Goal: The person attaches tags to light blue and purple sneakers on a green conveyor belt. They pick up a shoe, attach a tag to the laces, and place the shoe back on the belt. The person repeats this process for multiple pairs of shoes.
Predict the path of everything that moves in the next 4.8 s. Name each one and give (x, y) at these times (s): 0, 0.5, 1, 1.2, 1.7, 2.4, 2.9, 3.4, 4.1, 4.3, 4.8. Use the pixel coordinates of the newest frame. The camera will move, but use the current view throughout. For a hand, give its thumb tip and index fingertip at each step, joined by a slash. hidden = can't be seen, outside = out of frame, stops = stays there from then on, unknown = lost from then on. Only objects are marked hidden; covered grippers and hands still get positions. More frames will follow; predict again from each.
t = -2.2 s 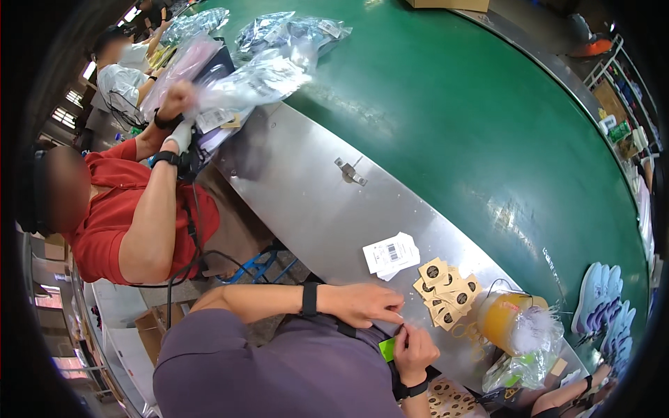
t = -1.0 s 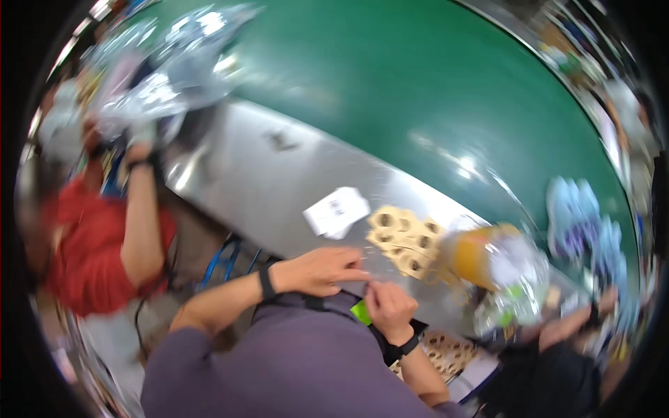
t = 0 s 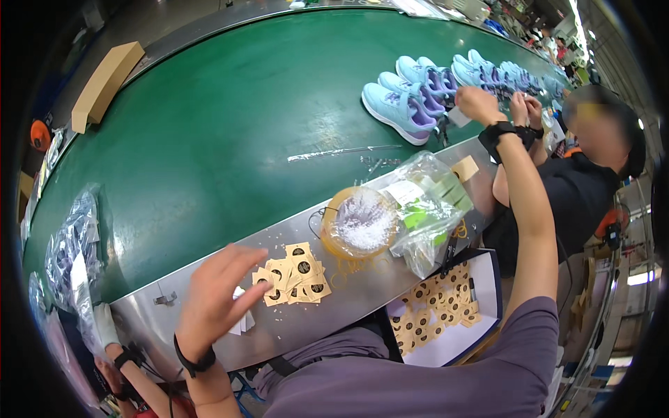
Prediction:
pair of light blue and purple sneakers: (402, 108) (349, 118) (269, 141) (273, 144) (264, 144) (203, 177) stops
bundle of green, white and brown tags: (458, 116) (402, 126) (332, 144) (345, 142) (320, 137) hidden hidden hidden (257, 120) (255, 118) (234, 156)
left hand: (269, 287)/(263, 256) (262, 194)/(261, 182) (296, 111)/(301, 109) (298, 122)/(303, 123) (306, 119)/(303, 115) (288, 104)/(294, 103) (287, 108)/(279, 100) (283, 112)/(275, 102) (271, 125)/(265, 109) (264, 123)/(253, 106) (217, 298)/(209, 299)
right hand: (458, 101)/(461, 101) (372, 129)/(385, 127) (328, 126)/(315, 127) (337, 125)/(328, 120) (310, 120)/(312, 122) (306, 97)/(303, 95) (292, 99)/(293, 95) (289, 100)/(290, 96) (273, 112)/(275, 104) (271, 119)/(273, 113) (500, 102)/(490, 92)

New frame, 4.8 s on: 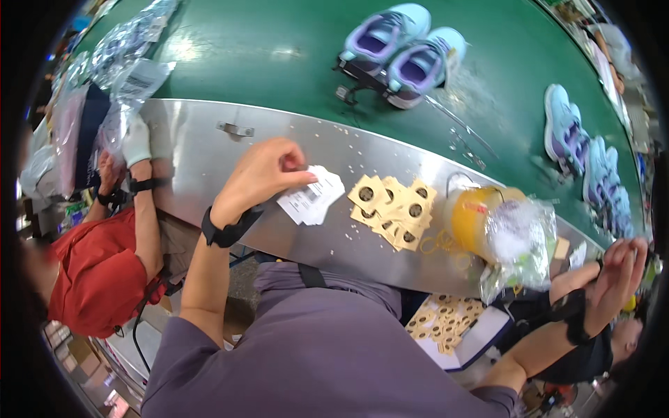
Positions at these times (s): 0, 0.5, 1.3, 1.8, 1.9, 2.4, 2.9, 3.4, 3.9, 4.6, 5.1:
pair of light blue and purple sneakers: (566, 127) (566, 127) (566, 127) (566, 127) (566, 127) (566, 127) (566, 127) (566, 127) (566, 127) (561, 134) (535, 141)
white barcode tag: (307, 195) (296, 182) (401, 257) (445, 269) (456, 276) (526, 273) (533, 287) (553, 286) (577, 252) (595, 219) (546, 173)
brown tag with round black logo: hidden hidden (422, 243) (454, 252) (461, 264) (539, 264) (548, 268) (555, 276) hidden hidden hidden
left hand: (309, 172)/(295, 166) (297, 162)/(307, 167) (397, 237)/(401, 222) (435, 255)/(437, 245) (445, 264)/(449, 256) (529, 262)/(529, 256) (539, 268)/(538, 258) (543, 282)/(550, 285) (569, 274)/(574, 267) (551, 167)/(546, 154) (546, 122)/(541, 121)
right hand: (629, 253)/(630, 240) (377, 215)/(385, 199) (418, 256)/(420, 237) (553, 237)/(549, 229) (559, 222)/(554, 210) (600, 287)/(601, 274) (546, 289)/(552, 288) (552, 282)/(561, 275) (578, 271)/(586, 270) (609, 209)/(608, 204) (556, 153)/(554, 143)

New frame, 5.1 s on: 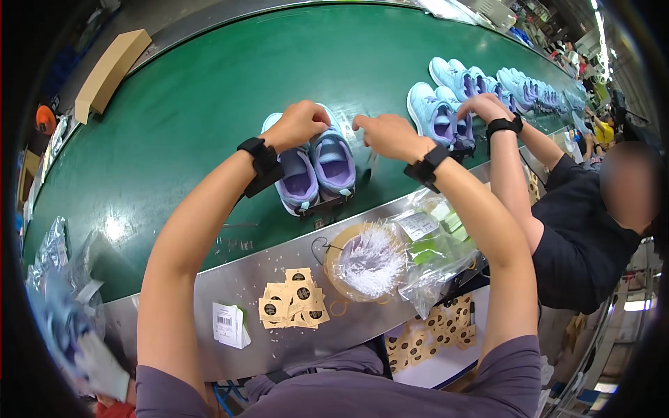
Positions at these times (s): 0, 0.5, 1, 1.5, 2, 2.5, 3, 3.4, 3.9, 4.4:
pair of light blue and purple sneakers: (310, 162) (303, 165) (244, 176) stops
white barcode tag: (371, 163) (348, 145) (321, 125) hidden hidden hidden hidden hidden hidden hidden
white barcode tag: (226, 324) (226, 324) (226, 324) (226, 324) (226, 324) (226, 324) (232, 312) (237, 302) (231, 293) (254, 303)
left hand: (327, 124)/(325, 127) (321, 129)/(323, 126) (305, 110)/(313, 113) (319, 119)/(313, 105) (307, 126)/(304, 110) (328, 185)/(334, 160) (371, 255)/(384, 217) (221, 302)/(216, 297) (216, 299)/(215, 296) (240, 317)/(239, 315)
right hand: (368, 135)/(360, 127) (336, 131)/(333, 132) (337, 108)/(329, 109) (328, 112)/(324, 108) (310, 115)/(313, 109) (390, 223)/(373, 219) (508, 242)/(493, 235) (294, 311)/(292, 301) (311, 301)/(313, 299) (315, 308)/(317, 305)

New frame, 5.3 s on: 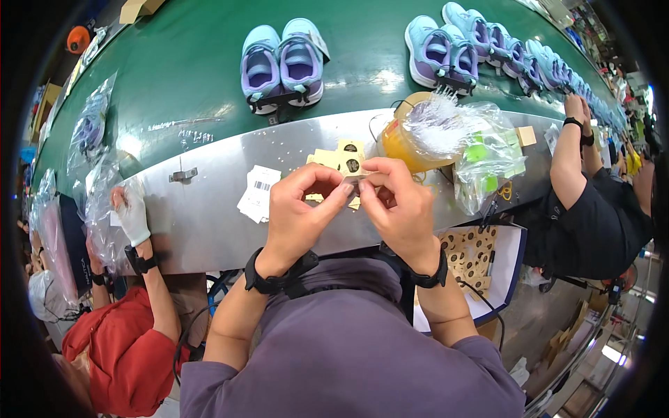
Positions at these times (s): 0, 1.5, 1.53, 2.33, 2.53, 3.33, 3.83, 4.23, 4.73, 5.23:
pair of light blue and purple sneakers: (441, 54) (378, 44) (374, 43) (286, 35) stops
pair of light blue and purple sneakers: (470, 31) (465, 35) (469, 36) (414, 56) (413, 60) (402, 59) (399, 60) (384, 48) stops
white barcode tag: (352, 184) (490, 70) (492, 71) (441, 48) (471, 54) (443, 44) (427, 38) (435, 31) (434, 35) (433, 37)
brown tag with round black logo: (355, 178) hidden hidden (454, 38) hidden hidden hidden hidden hidden hidden
left hand: (346, 187)/(340, 182) (400, 76)/(391, 68) (395, 75)/(386, 66) (428, 23)/(425, 22) (429, 34)/(425, 36) (420, 31)/(419, 32) (419, 22)/(417, 20) (430, 15)/(429, 15) (436, 18)/(426, 10) (431, 22)/(426, 10)
right hand: (365, 183)/(366, 170) (479, 49)/(489, 51) (479, 49)/(489, 52) (453, 29)/(446, 41) (474, 35)/(464, 33) (430, 37)/(425, 36) (430, 22)/(432, 20) (449, 14)/(441, 11) (441, 15)/(437, 13) (434, 19)/(436, 13)

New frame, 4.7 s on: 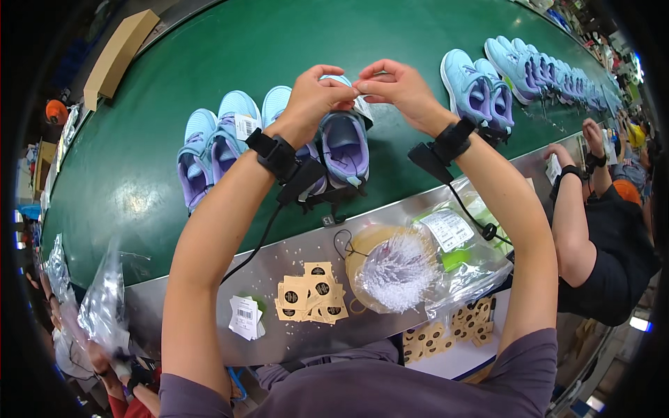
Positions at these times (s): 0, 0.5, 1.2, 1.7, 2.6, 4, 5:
white barcode tag: (362, 109) (359, 113) (341, 119) stops
white barcode tag: (245, 317) (245, 317) (245, 317) (245, 317) (249, 308) (369, 331) (525, 132)
brown tag with round black logo: hidden hidden hidden hidden (344, 303) (369, 316) hidden
left hand: (355, 89)/(346, 74) (350, 98)/(345, 74) (388, 273)/(413, 240) (245, 277)/(238, 285) (242, 285)/(241, 287) (358, 320)/(361, 321) (482, 146)/(486, 131)
right hand: (361, 82)/(359, 75) (350, 96)/(352, 83) (442, 267)/(432, 258) (316, 316)/(319, 305) (351, 305)/(352, 301) (377, 314)/(371, 306) (529, 125)/(524, 124)

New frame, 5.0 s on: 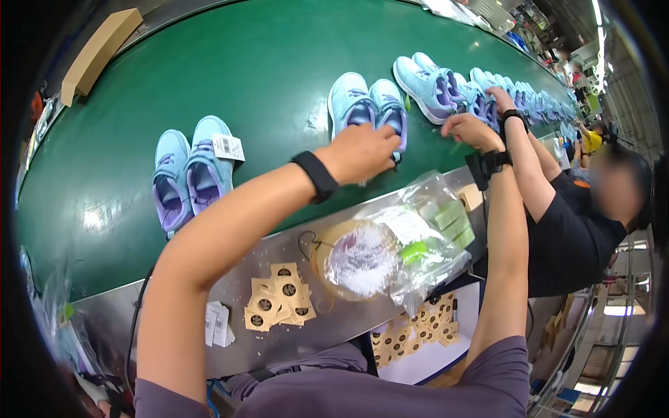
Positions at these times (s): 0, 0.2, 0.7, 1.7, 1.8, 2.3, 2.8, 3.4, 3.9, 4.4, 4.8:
pair of light blue and purple sneakers: (368, 115) (363, 114) (322, 111) (439, 113) stops
pair of light blue and purple sneakers: (431, 88) (426, 89) (408, 109) (348, 135) (349, 137) (343, 136) (339, 137) (322, 139) (324, 141) stops
white barcode tag: (446, 141) (458, 123) (428, 146) hidden hidden hidden hidden hidden hidden hidden (363, 136)
left hand: (388, 162)/(392, 146) (389, 168)/(387, 151) (350, 161)/(340, 149) (373, 111)/(372, 112) (369, 105)/(369, 104) (356, 111)/(357, 114) (356, 111)/(356, 112) (338, 119)/(339, 119) (340, 117)/(339, 118) (340, 113)/(341, 115) (340, 111)/(342, 109)
right hand: (450, 132)/(444, 132) (454, 102)/(464, 105) (418, 126)/(427, 126) (416, 132)/(414, 126) (409, 128)/(408, 125) (378, 117)/(374, 111) (391, 124)/(389, 117) (366, 123)/(364, 120) (356, 117)/(355, 113) (354, 124)/(350, 120) (347, 123)/(346, 116)

